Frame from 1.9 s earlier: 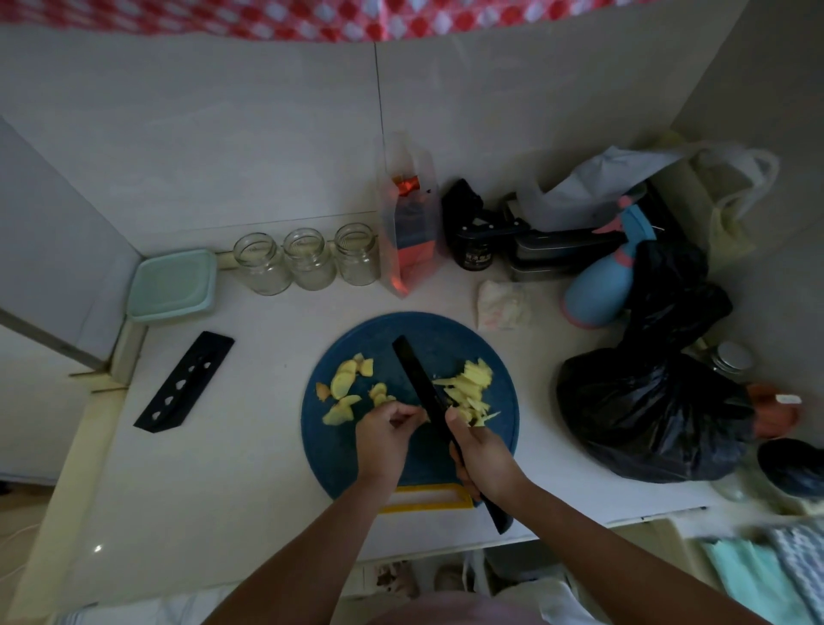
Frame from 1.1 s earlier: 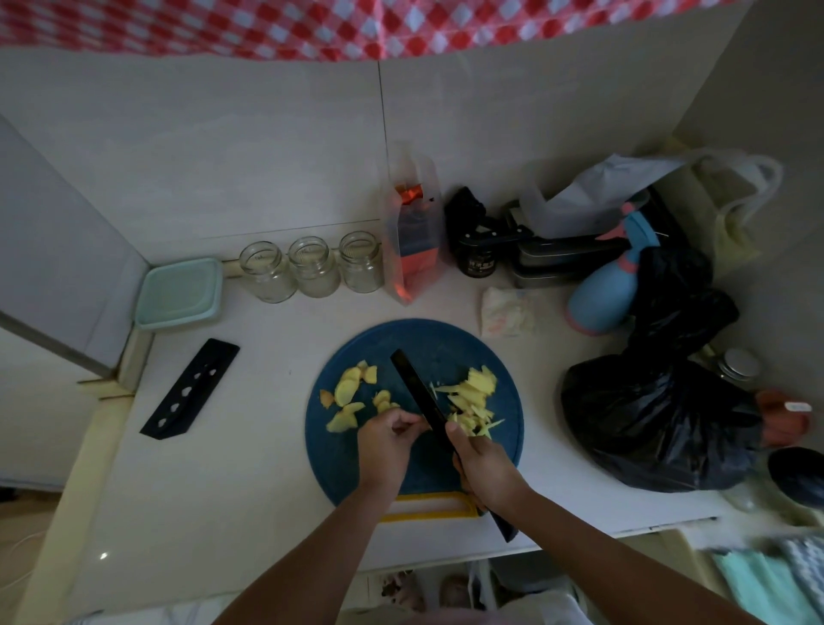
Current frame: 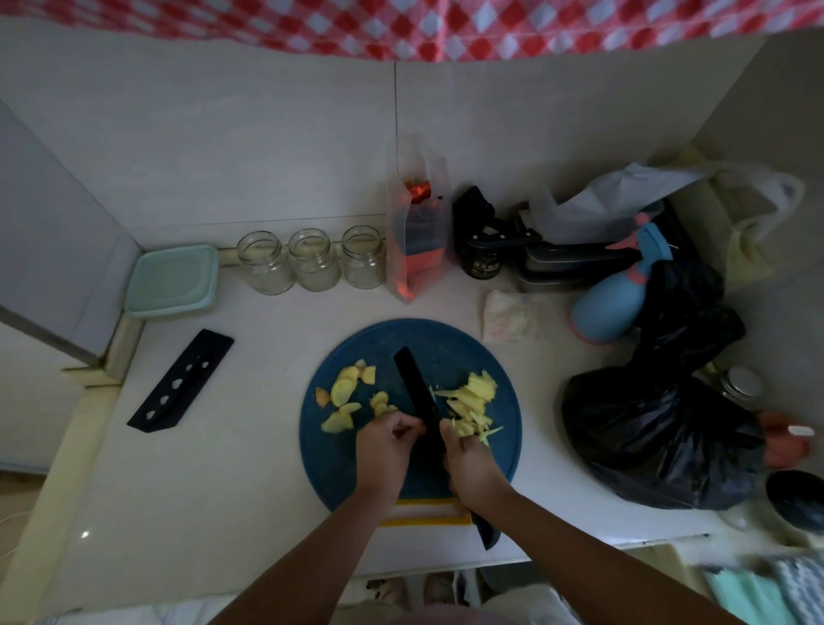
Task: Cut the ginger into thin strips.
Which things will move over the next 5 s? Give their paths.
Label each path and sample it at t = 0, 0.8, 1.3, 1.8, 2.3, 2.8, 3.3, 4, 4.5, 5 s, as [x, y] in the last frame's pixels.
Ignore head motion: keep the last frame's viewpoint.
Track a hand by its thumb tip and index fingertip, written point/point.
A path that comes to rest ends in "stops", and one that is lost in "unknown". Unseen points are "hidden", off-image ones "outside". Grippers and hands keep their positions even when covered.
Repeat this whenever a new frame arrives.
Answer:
black kitchen knife: [438, 432] [445, 442] [434, 447] [419, 426] [431, 439] [428, 441] [436, 430] [478, 426] [468, 447] [504, 455]
left hand: [419, 427]/[424, 424] [419, 430]/[418, 429] [417, 430]/[413, 423] [404, 425]/[405, 429] [412, 430]/[401, 431] [410, 427]/[398, 432] [411, 428]/[400, 436] [396, 381]/[419, 362] [459, 481]/[485, 418] [458, 462]/[481, 385]
right hand: [442, 418]/[445, 463] [449, 430]/[452, 483] [438, 438]/[448, 491] [423, 416]/[421, 457] [435, 426]/[438, 475] [433, 428]/[432, 466] [442, 417]/[438, 456] [464, 431]/[490, 439] [464, 447]/[484, 451] [484, 455]/[498, 446]

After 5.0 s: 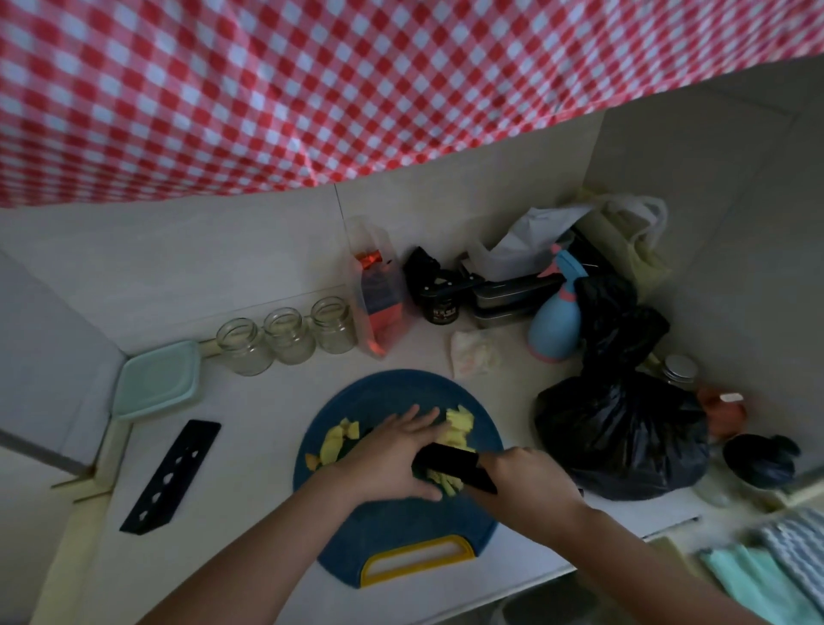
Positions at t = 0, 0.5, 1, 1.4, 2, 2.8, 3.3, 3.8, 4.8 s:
black kitchen knife: [483, 474] [485, 463] [464, 450] [419, 459] [411, 470] [415, 470] [422, 473] stops
stack of large ginger slices: [331, 448] [331, 448] [331, 448] [331, 448] [330, 451] [334, 457] [363, 501] [367, 502] [369, 496]
left hand: [444, 492]/[453, 415] [438, 463]/[427, 403] [353, 434]/[336, 393] [322, 455]/[314, 422] [326, 442]/[329, 408] [338, 444]/[342, 432] [375, 524]/[372, 474] [368, 487]/[353, 460] [365, 503]/[355, 490]
right hand: [464, 477]/[477, 468] [471, 465]/[488, 461] [467, 461]/[489, 484] [418, 464]/[430, 492] [412, 472]/[423, 493] [415, 472]/[425, 494] [424, 475]/[435, 495] [423, 478]/[435, 501] [423, 478]/[436, 504]

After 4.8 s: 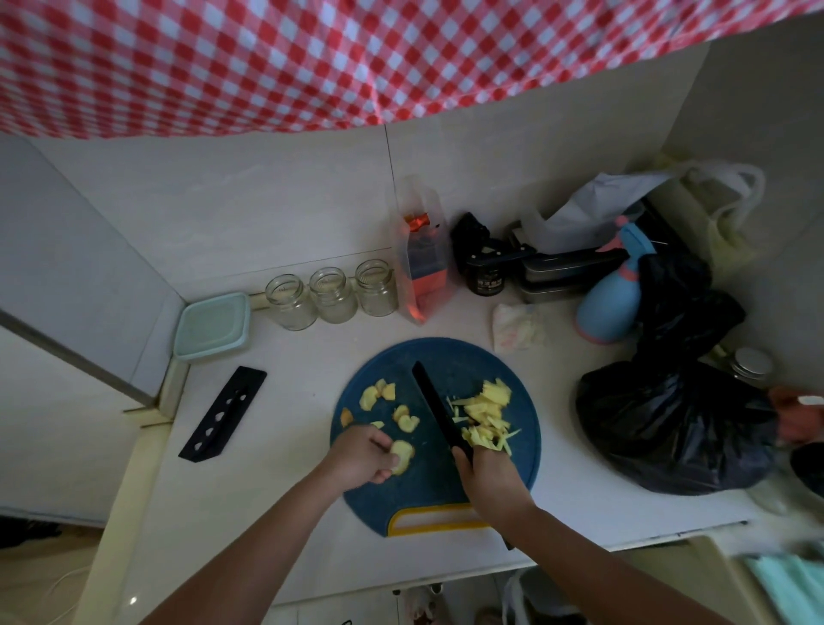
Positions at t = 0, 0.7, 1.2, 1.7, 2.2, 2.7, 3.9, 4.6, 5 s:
stack of large ginger slices: [400, 455] [432, 436] stops
left hand: [396, 461]/[388, 448] [437, 443]/[433, 421] [434, 439]/[431, 423] [432, 427]/[429, 428] [427, 429]/[428, 417] [427, 429]/[424, 422] [428, 432]/[426, 428] stops
right hand: [455, 445]/[467, 471] [465, 452]/[475, 477] [453, 451]/[463, 470] [443, 455]/[456, 472] [445, 461]/[461, 473] [444, 455]/[457, 484] [445, 460]/[459, 484] [451, 448]/[459, 484] [452, 464]/[465, 499]

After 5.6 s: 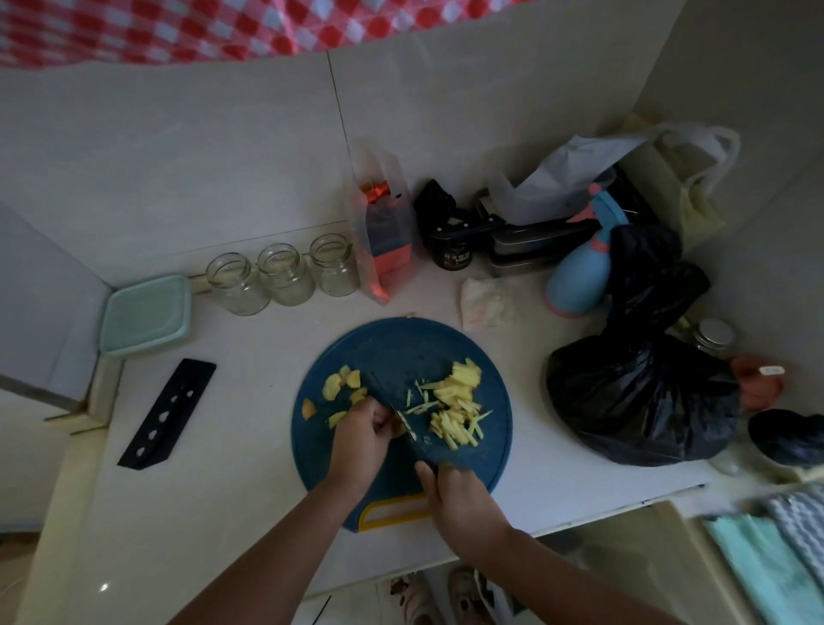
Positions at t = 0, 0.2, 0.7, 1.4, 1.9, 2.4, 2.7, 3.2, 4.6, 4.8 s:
right hand: [414, 458]/[426, 489] [411, 452]/[421, 484] [417, 441]/[431, 482] [418, 460]/[431, 496] [406, 451]/[415, 482] [431, 442]/[440, 484] [424, 460]/[440, 498] [422, 462]/[439, 498] [414, 459]/[429, 502] [412, 460]/[422, 501]

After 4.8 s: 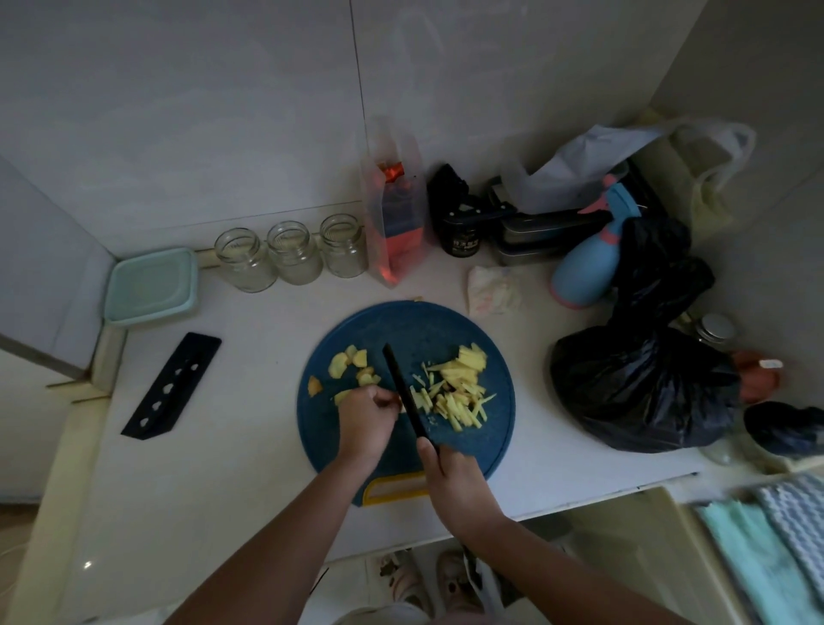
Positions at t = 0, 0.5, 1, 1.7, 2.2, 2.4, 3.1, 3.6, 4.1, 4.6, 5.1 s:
black kitchen knife: [421, 433] [418, 429] [425, 425] [419, 434] [413, 433] [410, 433] [423, 422] [478, 384] [494, 373] [487, 387] [511, 398]
left hand: [397, 403]/[402, 402] [399, 403]/[400, 400] [399, 404]/[389, 398] [394, 409]/[388, 403] [391, 406]/[391, 406] [389, 405]/[391, 407] [394, 410]/[395, 403] [383, 307]/[393, 317] [424, 313]/[435, 304] [450, 359]/[457, 314] [439, 402]/[473, 341]
right hand: [419, 438]/[427, 477] [414, 436]/[422, 474] [424, 423]/[424, 468] [416, 439]/[426, 482] [409, 438]/[415, 477] [402, 436]/[406, 473] [423, 408]/[421, 444] [469, 389]/[486, 415] [482, 381]/[486, 406] [496, 395]/[489, 380] [513, 398]/[511, 389]

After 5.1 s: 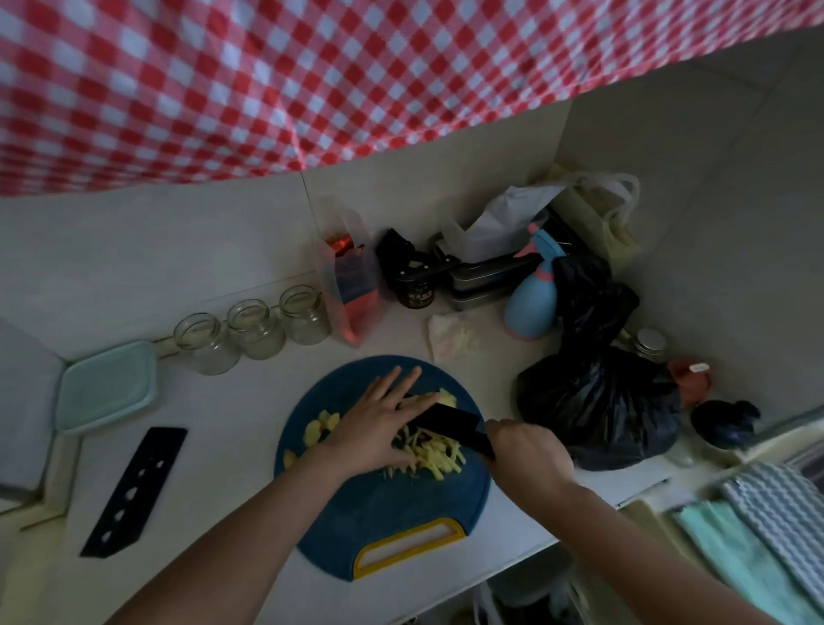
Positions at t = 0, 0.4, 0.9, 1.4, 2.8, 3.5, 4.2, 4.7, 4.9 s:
black kitchen knife: [483, 439] [511, 450] [482, 434] [385, 456] [409, 465] stops
ginger slice: hidden hidden hidden [315, 426] [338, 454] [360, 483] stops
small ginger slice: [333, 421] [333, 421] [333, 421] [333, 421] [333, 421] [333, 421] [330, 428] [351, 481] [359, 477]
left hand: [417, 456]/[439, 389] [418, 441]/[416, 381] [376, 406]/[377, 414] [304, 461]/[287, 434] [335, 450]/[334, 454] [324, 425]/[323, 406] [324, 431]/[325, 427] [354, 481]/[353, 479] [370, 482]/[354, 473]
right hand: [484, 439]/[482, 430] [507, 452]/[516, 448] [469, 447]/[498, 473] [384, 448]/[395, 500] [409, 464]/[420, 511] [409, 461]/[418, 506] stops

